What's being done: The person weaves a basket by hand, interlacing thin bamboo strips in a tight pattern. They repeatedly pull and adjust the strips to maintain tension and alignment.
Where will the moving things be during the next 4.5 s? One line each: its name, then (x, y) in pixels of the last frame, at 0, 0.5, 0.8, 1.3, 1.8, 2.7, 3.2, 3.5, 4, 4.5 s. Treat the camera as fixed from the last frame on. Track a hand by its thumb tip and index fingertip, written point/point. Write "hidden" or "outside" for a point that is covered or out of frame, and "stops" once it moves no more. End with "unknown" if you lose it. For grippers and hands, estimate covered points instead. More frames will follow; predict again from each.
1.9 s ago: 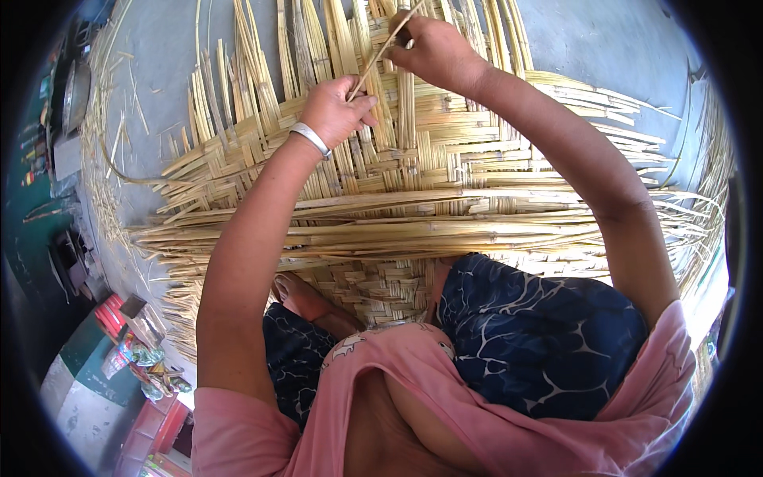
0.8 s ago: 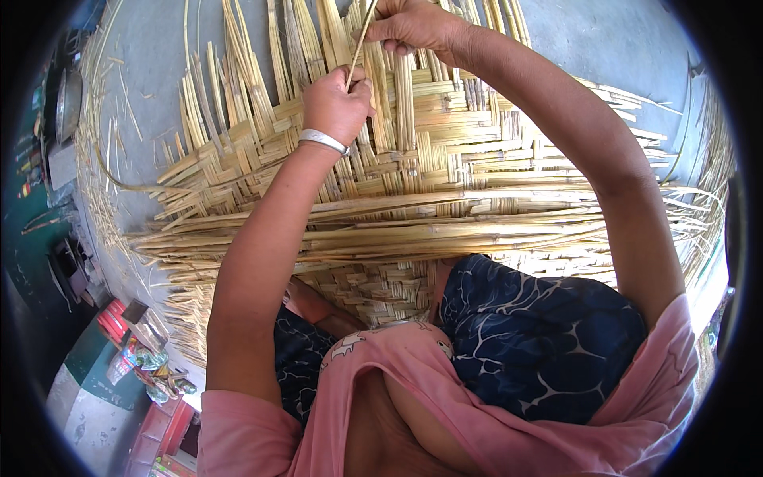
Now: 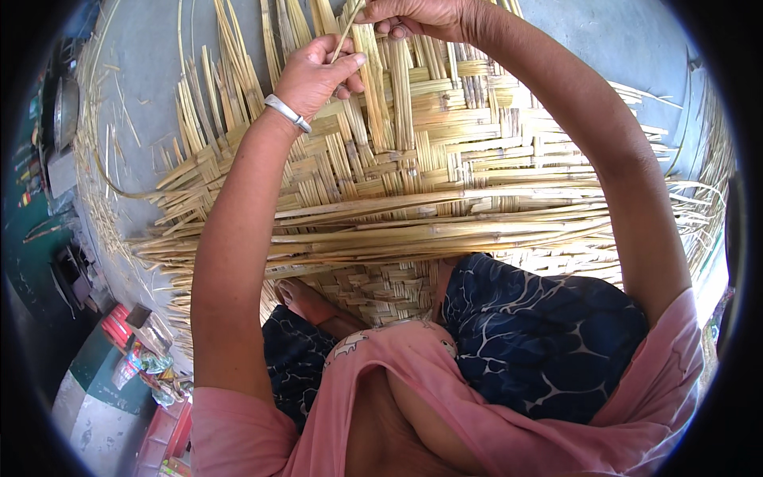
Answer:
long pale bamboo strip: (340, 45) (347, 48) (346, 61) (358, 73) (365, 78) (336, 24) outside outside outside outside
left hand: (364, 56)/(358, 52) (364, 69)/(350, 71) (368, 87)/(353, 92) (369, 108)/(352, 112) (378, 115)/(352, 114) (358, 44)/(350, 44) (347, 2)/(346, 5) outside outside outside
right hand: (355, 17)/(357, 20) (354, 22)/(358, 22) (351, 20)/(360, 21) (353, 39)/(370, 32) (361, 64)/(371, 54) (348, 5)/outside outside outside outside outside

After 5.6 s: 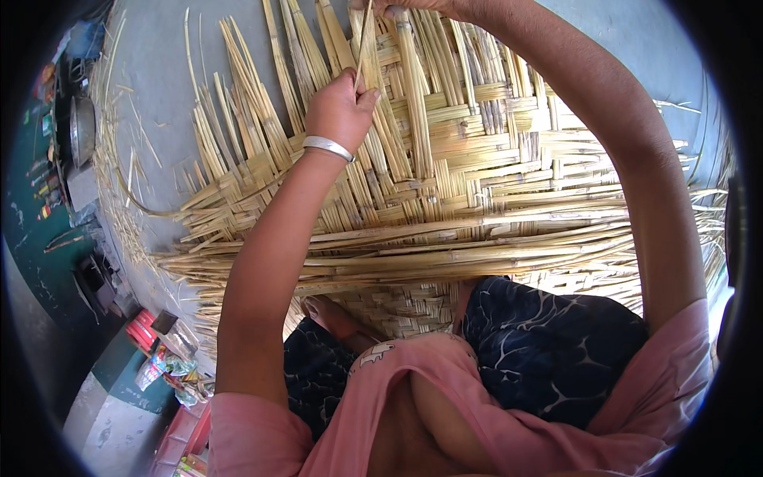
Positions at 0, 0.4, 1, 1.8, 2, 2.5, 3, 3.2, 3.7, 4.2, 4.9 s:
long pale bamboo strip: (360, 62) (358, 80) (374, 78) outside outside outside outside outside outside (351, 13) (367, 15)
left hand: (378, 94)/(359, 96) (385, 116)/(366, 121) (389, 121)/(369, 126) (344, 1)/(342, 7) outside outside outside (362, 2)/(346, 1) (368, 2)/(352, 4) (363, 35)/(336, 29) (390, 28)/(396, 33)
right hand: (359, 9)/(355, 2) (370, 57)/(364, 57) (356, 39)/(378, 22) outside outside outside outside outside outside outside outside

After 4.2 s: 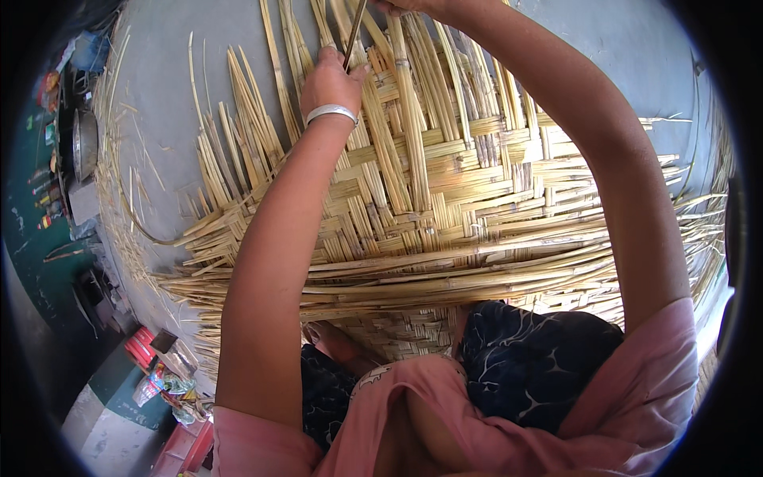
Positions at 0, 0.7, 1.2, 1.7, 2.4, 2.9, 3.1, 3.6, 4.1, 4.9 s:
long pale bamboo strip: (352, 45) (367, 49) (357, 64) (360, 61) (359, 51) (400, 49) (421, 78) (431, 112) (457, 105) (465, 103)
left hand: (363, 69)/(337, 62) (390, 63)/(395, 67) (363, 65)/(373, 74) (368, 64)/(370, 72) (390, 74)/(392, 69) (366, 78)/(358, 86) (370, 98)/(354, 111) (391, 114)/(377, 119) (458, 118)/(432, 122) (442, 135)/(441, 97)
right hand: outside (398, 16)/(409, 15) (395, 23)/(397, 18) (370, 30)/(371, 23) outside (467, 5)/outside (501, 51)/(498, 46) (513, 94)/(507, 86) (521, 96)/(511, 87) (524, 91)/(521, 86)

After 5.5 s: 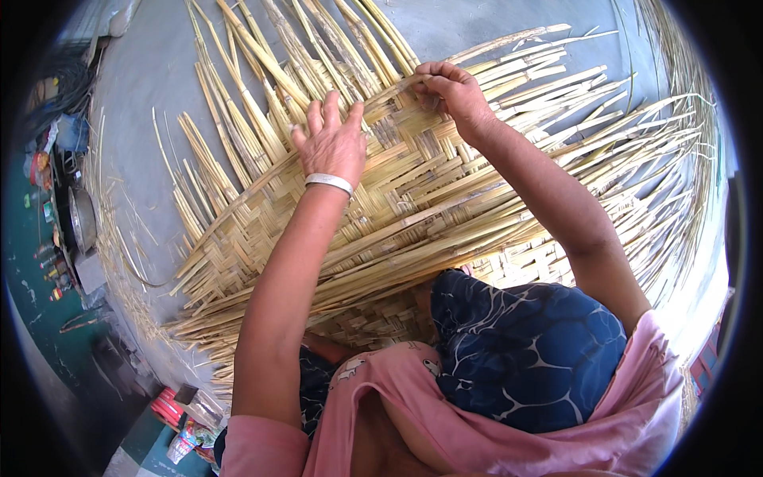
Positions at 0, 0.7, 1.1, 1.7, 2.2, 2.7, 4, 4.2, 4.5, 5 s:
long pale bamboo strip: (372, 104) (360, 73) (358, 77) (355, 78) (354, 79) (364, 92) (385, 95) (390, 95) (391, 100) (388, 104)
left hand: (366, 136)/(357, 107) (373, 85)/(359, 94) (366, 85)/(355, 95) (364, 83)/(352, 96) (366, 85)/(353, 97) (381, 100)/(357, 97) (368, 103)/(361, 86) (383, 118)/(375, 95) (397, 135)/(374, 102) (393, 135)/(378, 108)
right hand: (424, 75)/(419, 75) (381, 43)/(382, 43) (375, 58)/(380, 48) (361, 61)/(369, 45) (356, 65)/(363, 56) (354, 69)/(357, 59) (446, 61)/(439, 57) (447, 59)/(443, 52) (421, 65)/(431, 61) (425, 75)/(439, 72)

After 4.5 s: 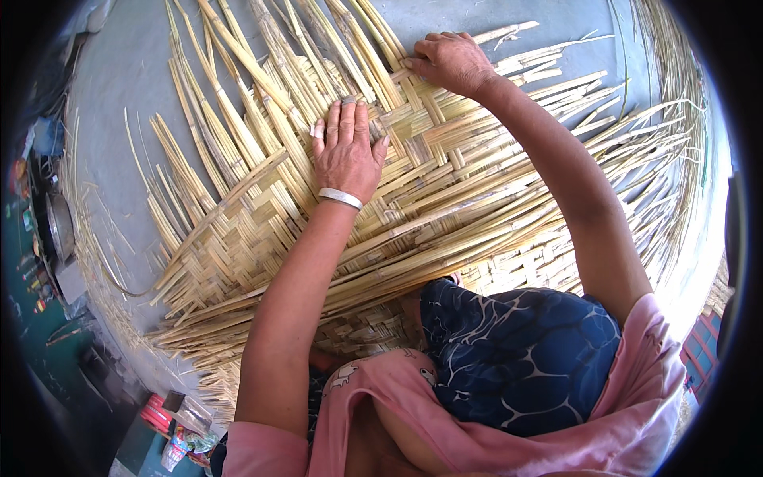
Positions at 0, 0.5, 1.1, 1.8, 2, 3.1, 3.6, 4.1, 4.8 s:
long pale bamboo strip: (376, 98) (372, 102) (282, 145) (270, 157) (277, 152) stops
curved brownish bamboo strip: (134, 295) (134, 295) (134, 295) (134, 295) (134, 295) (300, 14) outside (431, 78) outside
left hand: (383, 138)/(360, 103) (379, 138)/(363, 108) (217, 188)/(226, 189) (198, 202)/(203, 198) (170, 242)/(172, 235) (211, 140)/(221, 137) (207, 110)/(224, 106) (142, 128)/(165, 131) (134, 173)/(159, 171)
right hand: (411, 63)/(422, 58) (415, 74)/(430, 70) (361, 126)/(342, 114) (366, 124)/(353, 119) (370, 122)/(356, 115) (262, 3)/(214, 23) (232, 86)/(202, 83) (163, 207)/(121, 189) (145, 175)/(127, 153)

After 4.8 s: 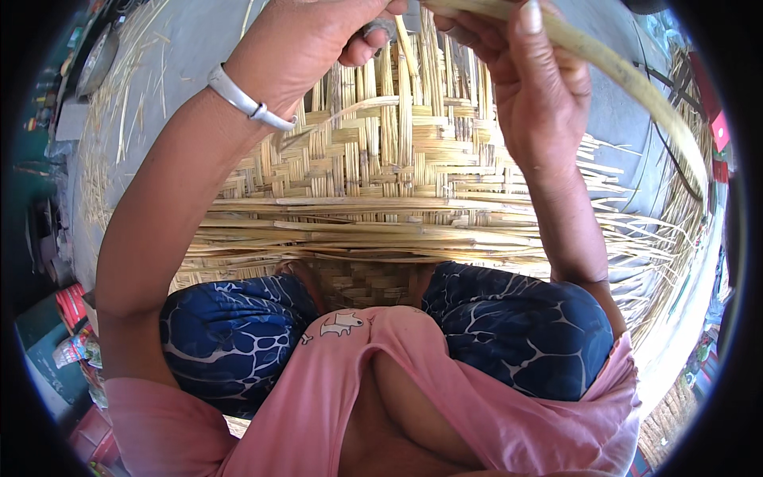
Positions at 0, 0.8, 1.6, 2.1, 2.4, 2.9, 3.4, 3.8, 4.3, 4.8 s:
long pale bamboo strip: (376, 101) (376, 101) (373, 80) (385, 65) (386, 68) (388, 66) (389, 64) (363, 63) (339, 97) (352, 115)
curved brownish bamboo strip: (590, 50) (514, 110) stops
left hand: outside/(387, 18) (186, 71)/(190, 72) (231, 23)/(239, 34) (339, 59)/(328, 58) (339, 59)/(331, 54) (370, 56)/(348, 54) (360, 60)/(355, 57) (359, 47)/(366, 41) (329, 100)/(313, 102) (345, 106)/(318, 112)
right hand: (518, 21)/outside (375, 222)/(375, 239) (384, 96)/(393, 98) (389, 97)/(398, 96) (390, 96)/(397, 97) (394, 95)/(400, 97) (389, 94)/(395, 93) (385, 94)/(380, 83) (392, 96)/(379, 86) (402, 113)/(385, 105)

